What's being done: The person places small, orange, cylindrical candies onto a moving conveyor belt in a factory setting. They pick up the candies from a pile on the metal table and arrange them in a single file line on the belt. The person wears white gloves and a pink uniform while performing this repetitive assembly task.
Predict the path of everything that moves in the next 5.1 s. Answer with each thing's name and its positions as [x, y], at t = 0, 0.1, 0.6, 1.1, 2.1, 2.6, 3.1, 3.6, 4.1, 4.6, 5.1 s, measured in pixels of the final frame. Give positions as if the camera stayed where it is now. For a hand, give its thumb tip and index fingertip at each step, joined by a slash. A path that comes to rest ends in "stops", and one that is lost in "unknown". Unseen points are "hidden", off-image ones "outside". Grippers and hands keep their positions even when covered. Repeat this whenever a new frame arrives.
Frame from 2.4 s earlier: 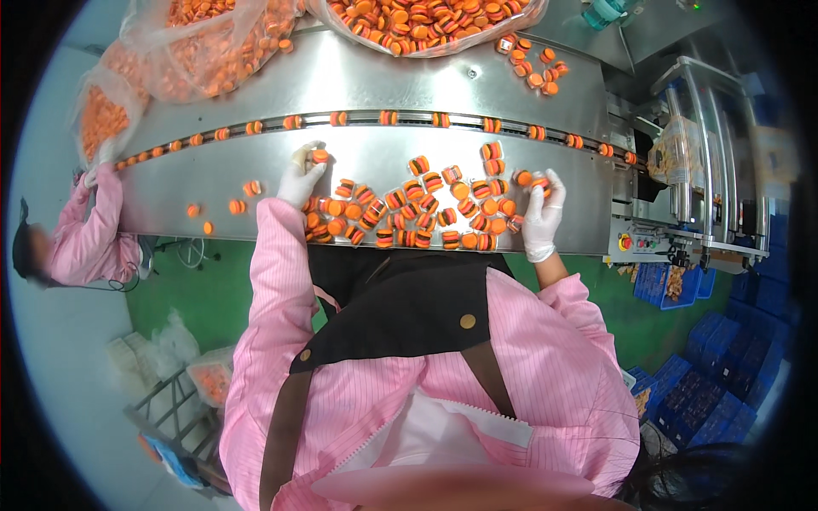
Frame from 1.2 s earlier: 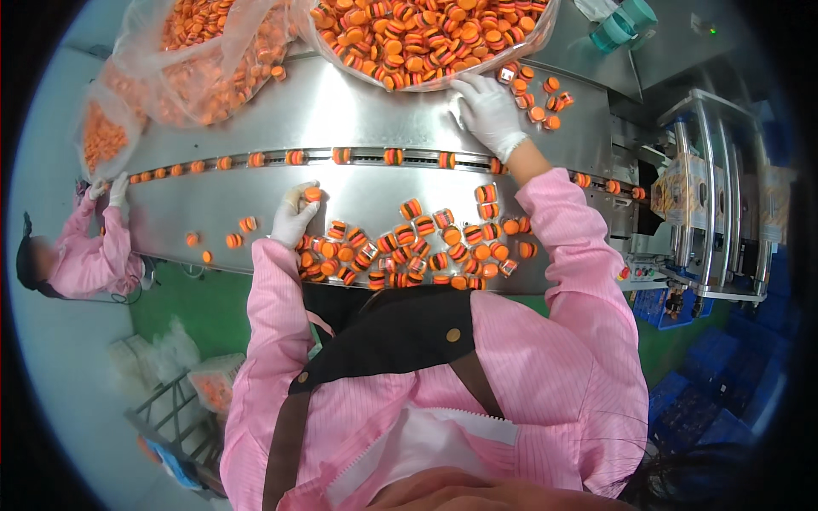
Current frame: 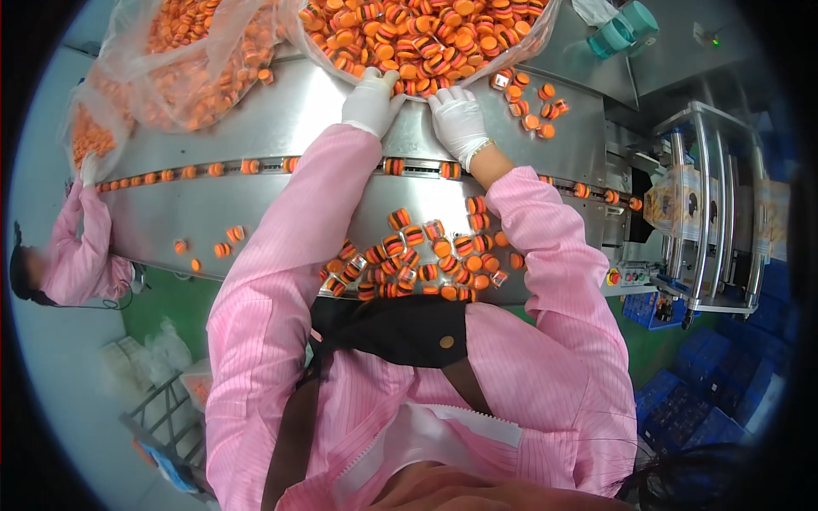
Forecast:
orange burger-shaped candy: hidden hidden [397, 94] [396, 99] [327, 144] [339, 193] [327, 187] [300, 178] [326, 215] hidden hidden
orange burger-shaped candy: hidden hidden [421, 101] [433, 107] [454, 128] [448, 170] [521, 186] [550, 203] [541, 207] stops
left hand: [400, 98]/[394, 79] [406, 98]/[397, 81] [409, 98]/[396, 79] [406, 104]/[397, 84] [341, 149]/[334, 135] [347, 205]/[347, 176] [319, 173]/[333, 167] [291, 177]/[295, 155] [329, 213]/[332, 189] [420, 476]/[453, 481] outside
right hand: [438, 110]/[436, 105] [437, 113]/[435, 104] [436, 102]/[436, 98] [444, 92]/[434, 89] [460, 120]/[447, 123] [441, 179]/[444, 140] [510, 186]/[513, 177] [555, 201]/[555, 187] [539, 206]/[542, 195] stops

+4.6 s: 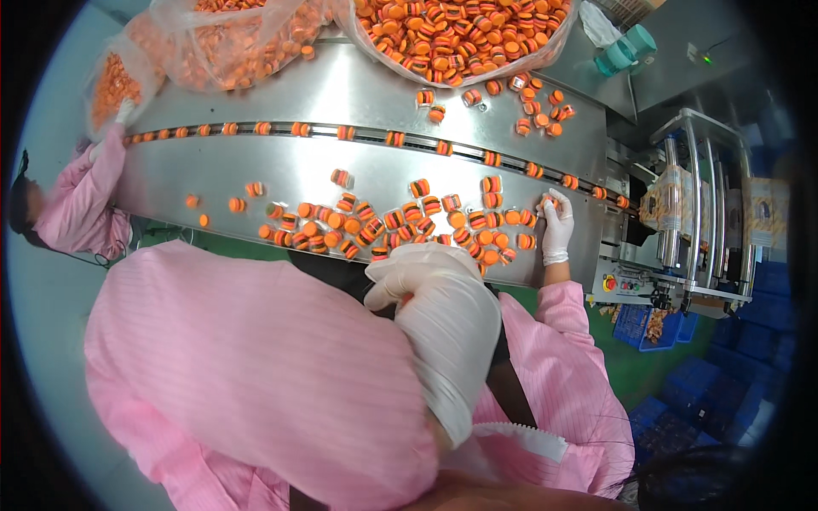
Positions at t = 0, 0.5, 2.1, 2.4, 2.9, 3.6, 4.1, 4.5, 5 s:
orange burger-shaped candy: hidden hidden hidden [282, 156] [309, 155] [214, 124] hidden hidden hidden
left hand: [449, 407]/[488, 410] [289, 491]/outside [418, 361]/[447, 353] [281, 171]/[296, 145] [312, 160]/[301, 148] [213, 125]/[212, 115] [248, 130]/[245, 131] [377, 107]/[378, 98] [439, 120]/[436, 116]

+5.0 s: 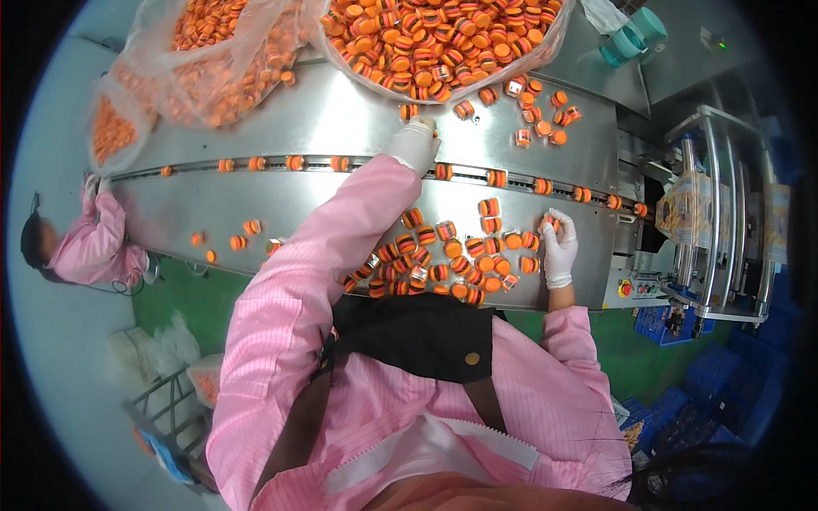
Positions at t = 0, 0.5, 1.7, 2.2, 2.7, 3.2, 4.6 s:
orange burger-shaped candy: [435, 133] [374, 153] hidden hidden hidden hidden hidden
orange burger-shaped candy: hidden hidden [334, 211] [308, 162] hidden hidden hidden
orange burger-shaped candy: [340, 237] [340, 237] [340, 237] [340, 237] [343, 237] [304, 161] hidden
left hand: [432, 137]/[429, 133] [374, 154]/[372, 137] [332, 218]/[337, 204] [304, 157]/[302, 143] [342, 247]/[363, 229] [301, 161]/[300, 154] [417, 220]/[412, 203]

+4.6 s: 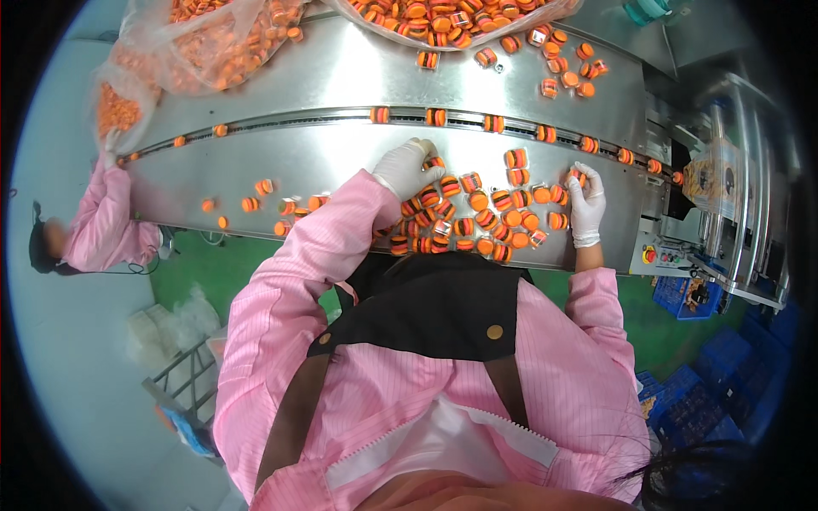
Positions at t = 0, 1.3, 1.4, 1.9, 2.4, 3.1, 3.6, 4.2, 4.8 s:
orange burger-shaped candy: [576, 178] [578, 176] [582, 172] [495, 114] [513, 127] hidden hidden hidden hidden
orange burger-shaped candy: [450, 185] [417, 128] [400, 112] hidden hidden hidden hidden hidden hidden
orange burger-shaped candy: [429, 197] [429, 197] [429, 197] [429, 197] [402, 146] [319, 116] hidden hidden hidden
orange burger-shaped candy: [515, 158] [515, 158] [515, 158] [515, 158] [515, 158] [485, 124] [495, 118] hidden hidden
orange burger-shaped candy: hidden hidden hidden [409, 205] [409, 205] [409, 205] [414, 202] [346, 120] hidden
orange burger-shaped candy: [470, 181] [470, 181] [470, 181] [470, 181] [470, 181] [470, 181] [470, 181] [462, 179] [462, 118]
left hand: [438, 172]/[433, 154] [427, 138]/[431, 126] [405, 119]/[405, 108] [426, 172]/[425, 152] [400, 144]/[405, 138] [329, 118]/[318, 106] [414, 211]/[424, 193] [346, 111]/[345, 112] [380, 189]/[388, 163]
right hand: [570, 180]/[575, 167] [572, 178]/[579, 166] [576, 175]/[583, 161] [488, 119]/[498, 109] [519, 147]/[523, 128] [478, 133]/[481, 122] [479, 129]/[485, 111] [461, 188]/[467, 165] [462, 117]/[472, 108]

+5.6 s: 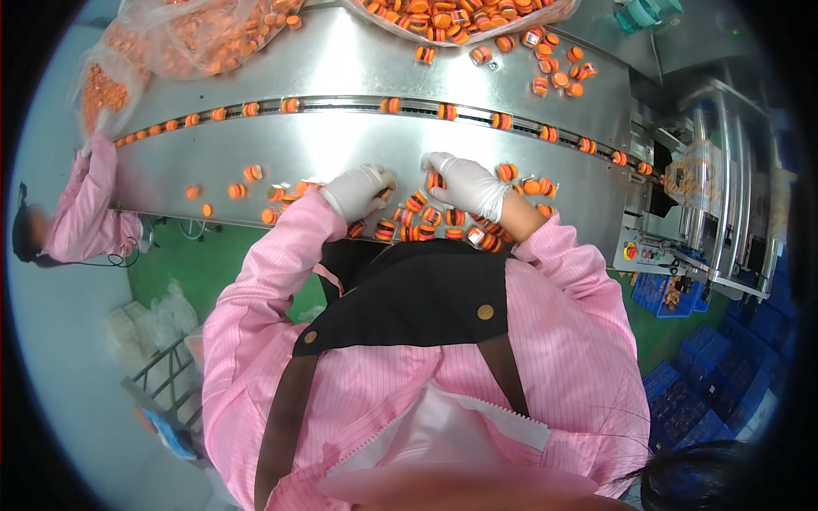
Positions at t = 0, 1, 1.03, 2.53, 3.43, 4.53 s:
orange burger-shaped candy: hidden hidden hidden [515, 157] hidden [546, 190]
left hand: [380, 202]/[391, 189] [373, 173]/[376, 156] [373, 172]/[376, 156] [373, 135]/[367, 116] [388, 228]/[380, 207] [298, 172]/[304, 160]
right hand: [433, 189]/[433, 170] [422, 69]/[428, 55] [421, 69]/[428, 55] [506, 169]/[520, 143] [455, 218]/[448, 190] [539, 193]/[551, 177]

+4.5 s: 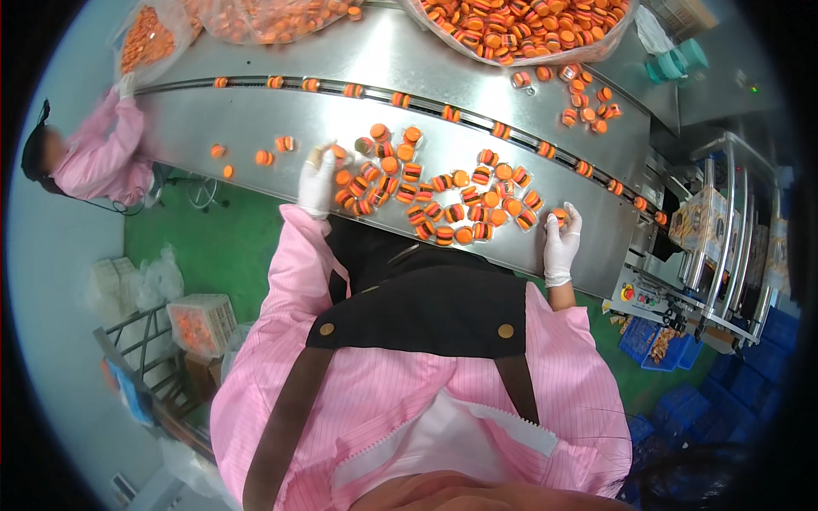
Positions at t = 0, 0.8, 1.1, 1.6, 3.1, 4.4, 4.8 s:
orange burger-shaped candy: [559, 216] [557, 215] [556, 214] [554, 216] [552, 219] [469, 121] hidden
orange burger-shaped candy: [263, 158] [312, 134] [296, 120] [359, 95] hidden hidden hidden
orange burger-shaped candy: [378, 132] [378, 132] [378, 132] [378, 132] [385, 152] hidden hidden
orange burger-shaped candy: [413, 134] [413, 134] [413, 134] [413, 134] [413, 134] [407, 124] [400, 104]
left hand: [330, 151]/[336, 142] [309, 129]/[317, 128] [288, 120]/[293, 112] [358, 91]/[358, 90] [381, 168]/[385, 148] [401, 127]/[419, 118] [394, 100]/[392, 93]
right hand: [551, 217]/[564, 205] [547, 218]/[560, 202] [548, 218]/[561, 202] [546, 219]/[559, 203] [544, 224]/[558, 212] [479, 127]/[477, 118] [484, 168]/[486, 154]

